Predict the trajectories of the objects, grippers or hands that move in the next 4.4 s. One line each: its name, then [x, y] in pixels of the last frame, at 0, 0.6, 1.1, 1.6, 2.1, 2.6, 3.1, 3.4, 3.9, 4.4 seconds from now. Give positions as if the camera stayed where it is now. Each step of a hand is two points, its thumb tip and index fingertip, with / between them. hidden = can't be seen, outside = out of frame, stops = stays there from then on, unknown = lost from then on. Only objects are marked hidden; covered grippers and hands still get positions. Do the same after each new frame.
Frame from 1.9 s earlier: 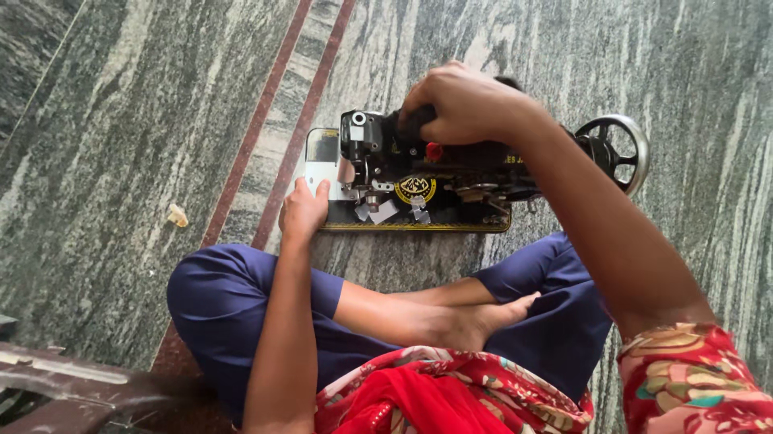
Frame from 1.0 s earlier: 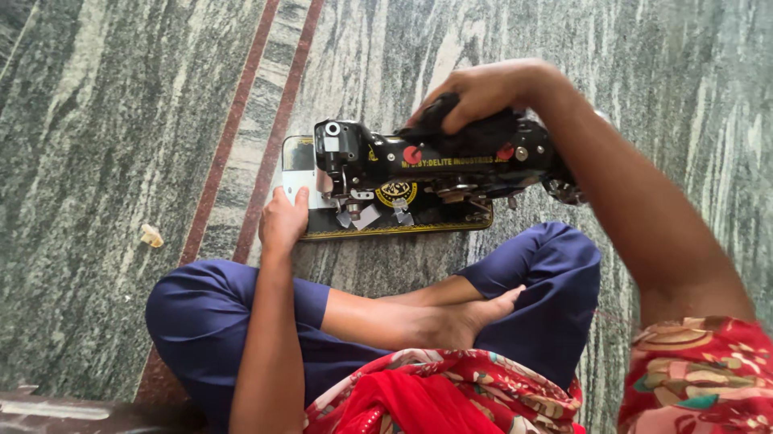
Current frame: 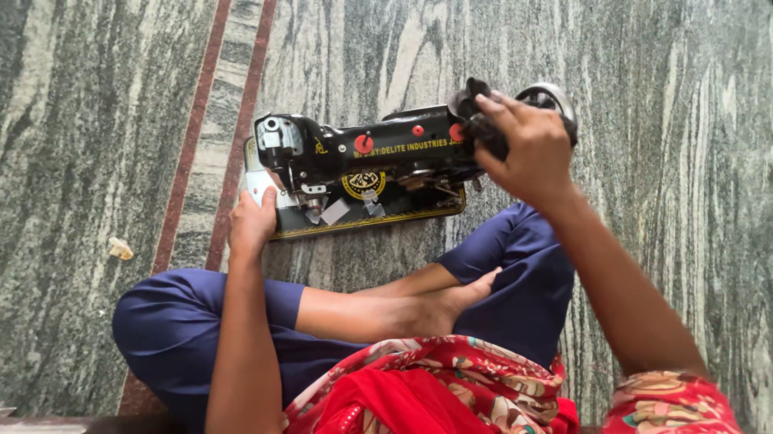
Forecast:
black cleaning cloth: [483, 117] [529, 194] [576, 83] [524, 75] [521, 201] [581, 143] [546, 151] [543, 192] [562, 189] [500, 205]
left hand: [271, 189]/[252, 197] [273, 190]/[249, 196] [268, 189]/[247, 197] [262, 197]/[250, 202] [259, 204]/[247, 210] [260, 197]/[246, 194] [254, 198]/[248, 202] [259, 192]/[241, 197] [257, 188]/[242, 197] [259, 184]/[244, 195]
right hand: [480, 145]/[482, 97] [520, 221]/[508, 188] [549, 102]/[527, 91] [520, 88]/[509, 90] [521, 183]/[506, 181] [576, 136]/[570, 114] [533, 155]/[545, 132] [545, 173]/[537, 158] [570, 176]/[579, 158] [505, 201]/[527, 189]

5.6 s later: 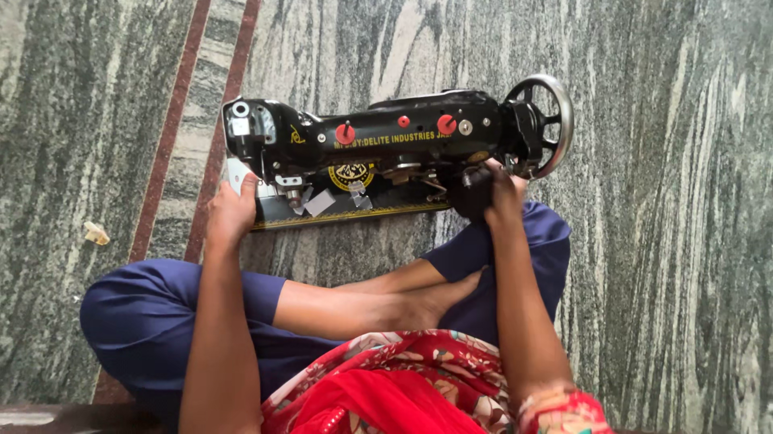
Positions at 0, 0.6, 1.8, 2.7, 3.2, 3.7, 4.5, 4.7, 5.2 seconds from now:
black cleaning cloth: [472, 193] [449, 243] [303, 98] [259, 193] [230, 134] [274, 209] [290, 100] [322, 91] [350, 177]
left hand: [251, 175]/[232, 190] [253, 172]/[231, 184] [196, 148]/[158, 143] [158, 149]/[139, 143] [168, 145]/[138, 149] [175, 160]/[151, 163] [191, 145]/[164, 140] [203, 151]/[182, 150] [198, 155]/[174, 156]
right hand: [491, 164]/[491, 157] [461, 230]/[455, 207] [304, 124]/[301, 97] [208, 201]/[205, 168] [200, 154]/[191, 124] [262, 247]/[239, 224] [298, 153]/[291, 128] [313, 127]/[313, 99] [324, 194]/[343, 164]

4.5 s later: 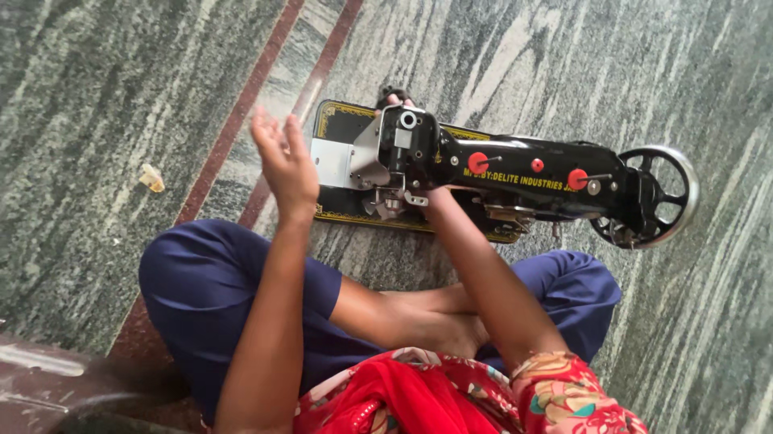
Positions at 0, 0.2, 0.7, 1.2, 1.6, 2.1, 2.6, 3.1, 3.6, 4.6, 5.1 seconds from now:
black cleaning cloth: [394, 98] [428, 97] [434, 194] [460, 207] [455, 212] [448, 219] [440, 223] [433, 228] [440, 250] [436, 265] [413, 256]
left hand: [291, 122]/[260, 108] [296, 130]/[270, 120] [290, 132]/[261, 124] [272, 131]/[256, 122] [290, 133]/[265, 123] [290, 132]/[262, 122] [304, 133]/[267, 123] [305, 134]/[268, 121] [288, 162]/[244, 151] [298, 202]/[263, 196] [393, 221]/[410, 222]
right hand: [384, 153]/[385, 126] [406, 131]/[415, 102] [403, 204]/[429, 179] [407, 193]/[409, 183] [405, 171]/[413, 150] [389, 214]/[393, 199] [436, 131]/[449, 107] [371, 219]/[423, 183] [418, 253]/[409, 226] [462, 265]/[476, 225] [424, 263]/[428, 236]

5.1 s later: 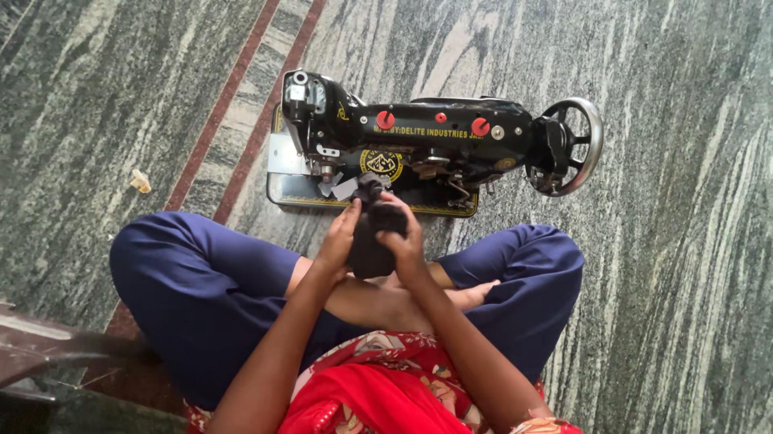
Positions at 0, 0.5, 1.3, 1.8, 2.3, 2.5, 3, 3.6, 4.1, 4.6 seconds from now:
black cleaning cloth: [376, 231] [396, 204] [386, 204] [383, 205] [375, 179] [376, 177] [385, 184] [393, 146] [398, 120] [397, 117]
left hand: [353, 201]/[373, 203] [367, 208]/[368, 199] [384, 214]/[369, 194] [368, 211]/[368, 205] [363, 211]/[366, 205] [362, 211]/[360, 206] [358, 206]/[358, 199] [366, 217]/[368, 212] [369, 215]/[371, 211] [362, 216]/[363, 210]
right hand: [383, 235]/[384, 209] [397, 214]/[409, 185] [407, 187]/[411, 177] [399, 188]/[401, 175] [373, 203]/[366, 183] [372, 203]/[370, 183] [369, 210]/[373, 189] [365, 180]/[387, 164] [375, 176]/[386, 161] [365, 179]/[385, 170]

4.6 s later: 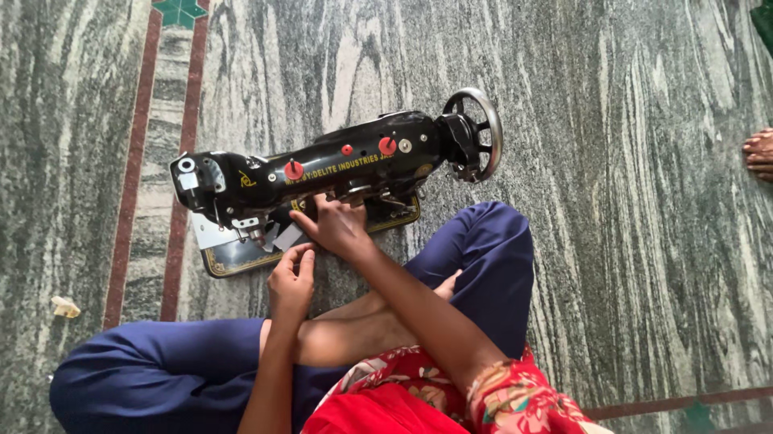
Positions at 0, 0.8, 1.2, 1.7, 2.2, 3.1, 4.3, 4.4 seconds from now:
right hand: [299, 217]/[316, 200] [295, 191]/[294, 180] [316, 223]/[320, 199] [312, 216]/[316, 204] [309, 214]/[320, 188] [311, 185]/[310, 172] [306, 202]/[308, 186] [312, 210]/[312, 196]

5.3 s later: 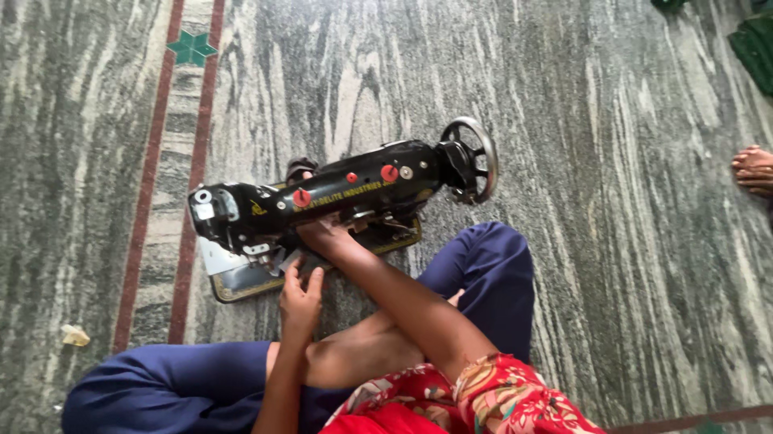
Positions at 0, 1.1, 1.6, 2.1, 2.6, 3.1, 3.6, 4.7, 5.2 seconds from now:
black cleaning cloth: [301, 168] [286, 158] [303, 152] [319, 147] [293, 155] [265, 164] hidden [520, 232] [493, 200]
left hand: [319, 270]/[302, 257] [314, 263]/[299, 250] [317, 262]/[302, 246] [317, 260]/[303, 248] [314, 264]/[302, 250] [302, 257]/[301, 257] [302, 261]/[301, 253] [395, 137]/[375, 127] [382, 131]/[365, 143]
right hand: [292, 208]/[292, 185] [275, 203]/[270, 174] [315, 233]/[326, 198] [297, 172]/[306, 145] [316, 234]/[322, 208] [265, 215]/[260, 183] [310, 226]/[314, 212] [518, 206]/[505, 185] [471, 187]/[481, 162]

